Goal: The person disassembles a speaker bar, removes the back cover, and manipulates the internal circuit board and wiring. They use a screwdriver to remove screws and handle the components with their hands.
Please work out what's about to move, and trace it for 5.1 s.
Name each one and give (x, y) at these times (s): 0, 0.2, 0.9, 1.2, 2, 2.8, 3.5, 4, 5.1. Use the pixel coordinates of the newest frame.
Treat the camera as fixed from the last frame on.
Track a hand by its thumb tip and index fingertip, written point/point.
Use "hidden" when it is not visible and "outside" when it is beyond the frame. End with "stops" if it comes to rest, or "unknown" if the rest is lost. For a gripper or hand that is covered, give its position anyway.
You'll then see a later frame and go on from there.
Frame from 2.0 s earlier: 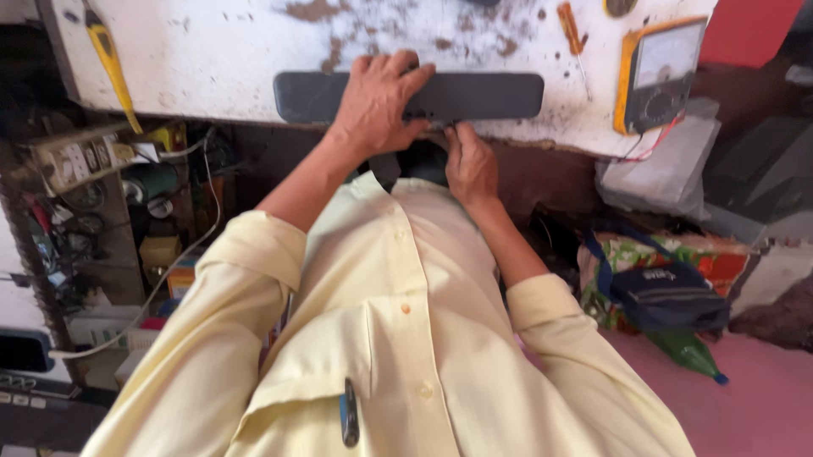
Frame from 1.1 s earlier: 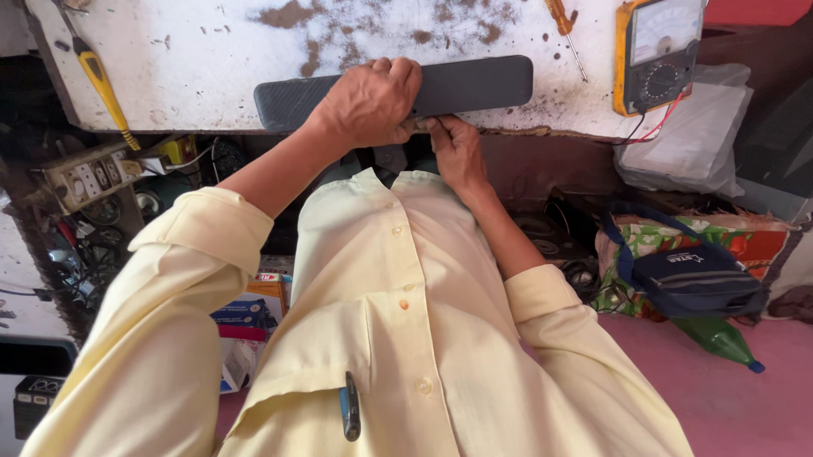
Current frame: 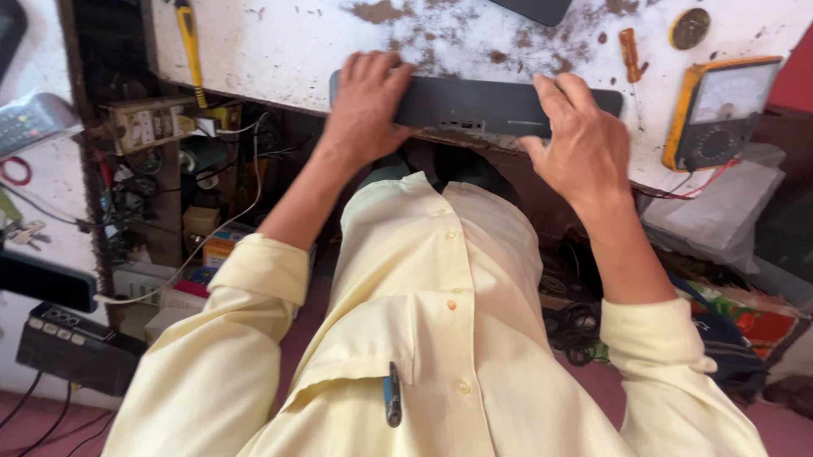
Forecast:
dark gray speaker back cover: (475, 104) (476, 106) (491, 52) (572, 77) (722, 69) (718, 65) (701, 92) stops
left hand: (413, 131)/(409, 64) (391, 125)/(395, 64) (400, 70)/(395, 8) (353, 77)/(346, 59) (410, 135)/(413, 128) (406, 135)/(410, 127) (423, 130)/(432, 118) (435, 116)/(438, 113) (430, 120)/(435, 109)
right hand: (523, 143)/(542, 80) (526, 133)/(547, 80) (575, 95)/(589, 46) (624, 153)/(653, 112) (684, 117)/(723, 119) (672, 103)/(704, 91) (479, 125)/(471, 116) (475, 126)/(475, 120) (474, 128)/(478, 118)

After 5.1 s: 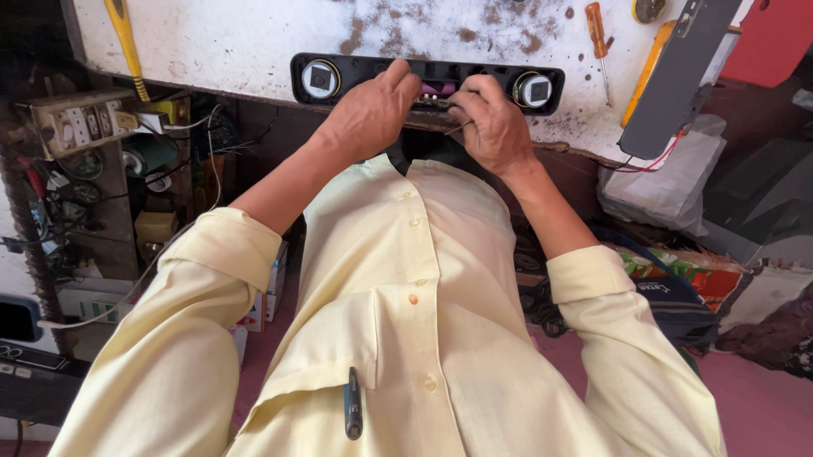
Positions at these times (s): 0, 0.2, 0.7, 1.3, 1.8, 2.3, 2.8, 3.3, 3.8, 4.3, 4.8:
small green circuit board: (433, 102) (437, 92) (440, 79) stops
left hand: (405, 104)/(410, 92) (415, 79)/(415, 75) (415, 83)/(425, 63) (414, 84)/(422, 67) stops
right hand: (452, 110)/(455, 99) (461, 85)/(459, 84) (469, 73)/(460, 72) stops

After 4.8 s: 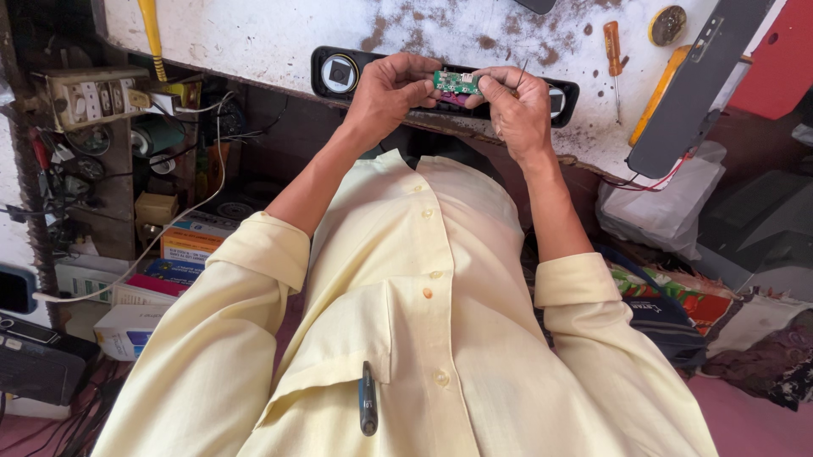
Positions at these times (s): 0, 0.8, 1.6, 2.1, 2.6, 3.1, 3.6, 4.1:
small green circuit board: (456, 83) (454, 94) (451, 103) (448, 103) (445, 128) (442, 124) (438, 124) (432, 122)
left hand: (430, 82)/(439, 67) (434, 101)/(432, 89) (422, 113)/(420, 107) (422, 113)/(420, 108) (420, 132)/(422, 116) (422, 133)/(424, 137) (430, 118)/(435, 118) (427, 115)/(434, 116)
right hand: (484, 80)/(475, 78) (478, 103)/(475, 93) (473, 120)/(472, 114) (469, 122)/(470, 115) (463, 148)/(465, 132) (458, 143)/(463, 136) (461, 115)/(460, 120) (446, 109)/(446, 111)

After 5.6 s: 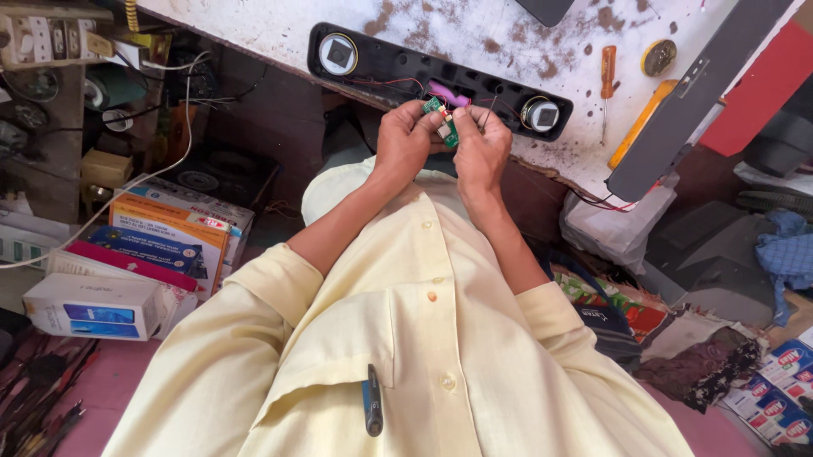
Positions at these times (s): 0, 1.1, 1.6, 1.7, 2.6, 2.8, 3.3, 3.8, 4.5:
small green circuit board: (441, 122) (436, 130) (444, 125) (441, 126) (441, 121) (439, 125) (440, 130) (437, 131) (429, 135)
purple cylindrical battery: (447, 94) (447, 94) (447, 94) (447, 94) (442, 100) (451, 100) (471, 89) stops
left hand: (439, 113)/(445, 115) (435, 123)/(440, 122) (440, 121)/(446, 118) (441, 122)/(446, 123) (440, 115)/(442, 120) (437, 120)/(440, 121) (435, 122)/(441, 125) (432, 124)/(439, 124) (427, 125)/(435, 121)
right hand: (461, 110)/(457, 115) (476, 110)/(476, 114) (453, 120)/(456, 110) (452, 120)/(456, 111) (466, 101)/(465, 101) (479, 100)/(482, 101) (444, 110)/(444, 112) (443, 109)/(441, 109) (452, 98)/(451, 104)

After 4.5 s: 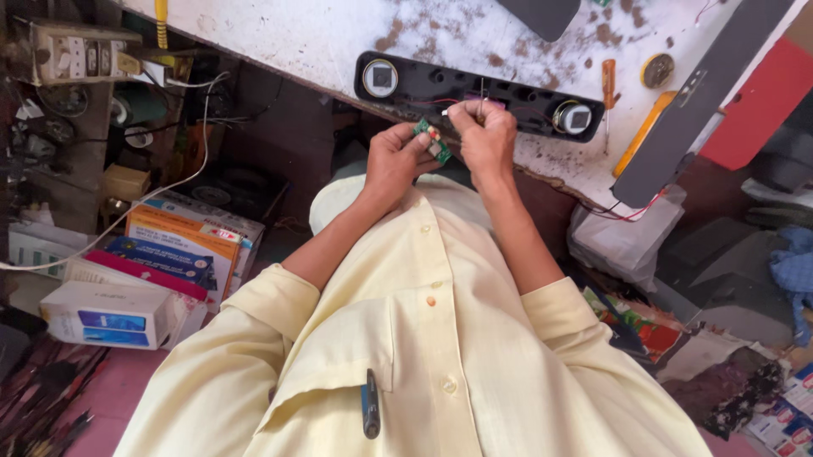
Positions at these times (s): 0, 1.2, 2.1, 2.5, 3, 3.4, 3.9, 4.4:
small green circuit board: (432, 141) (582, 58) outside outside hidden hidden hidden hidden
small green circuit board: hidden outside outside (618, 39) (505, 101) (477, 126) (481, 126) (474, 128)
left hand: (430, 132)/(438, 128) (555, 44)/(558, 53) outside (555, 48)/(559, 46) (482, 104)/(493, 90) (462, 127)/(465, 123) (469, 125)/(471, 124) (463, 128)/(469, 122)
right hand: (454, 105)/(453, 111) (573, 84)/(573, 70) (666, 7)/(669, 8) (597, 65)/(600, 66) (501, 121)/(519, 103) (533, 111)/(534, 107) (500, 102)/(498, 112) (489, 115)/(487, 117)

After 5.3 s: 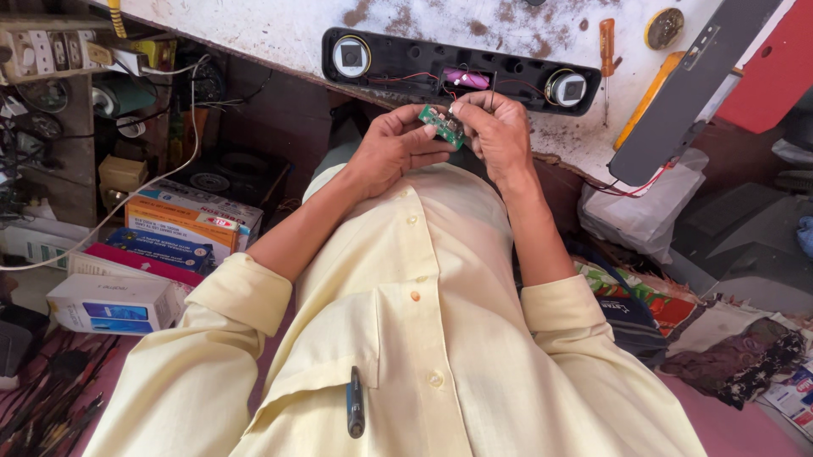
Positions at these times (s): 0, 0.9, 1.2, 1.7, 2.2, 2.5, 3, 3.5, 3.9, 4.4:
small green circuit board: (441, 126) (443, 125) (446, 125) (443, 126) (442, 119) (457, 120) (460, 122) (457, 123) stops
left hand: (432, 128)/(444, 114) (437, 126)/(438, 120) (442, 126)/(440, 120) (434, 117)/(438, 116) (433, 112)/(438, 109) (438, 124)/(454, 99) (441, 138)/(453, 100) (440, 133)/(448, 104) stops
right hand: (459, 106)/(459, 109) (460, 112)/(461, 115) (461, 109)/(459, 111) (461, 106)/(458, 109) (456, 139)/(458, 128) (475, 137)/(484, 120) (474, 139)/(488, 124) (471, 140)/(482, 129) stops

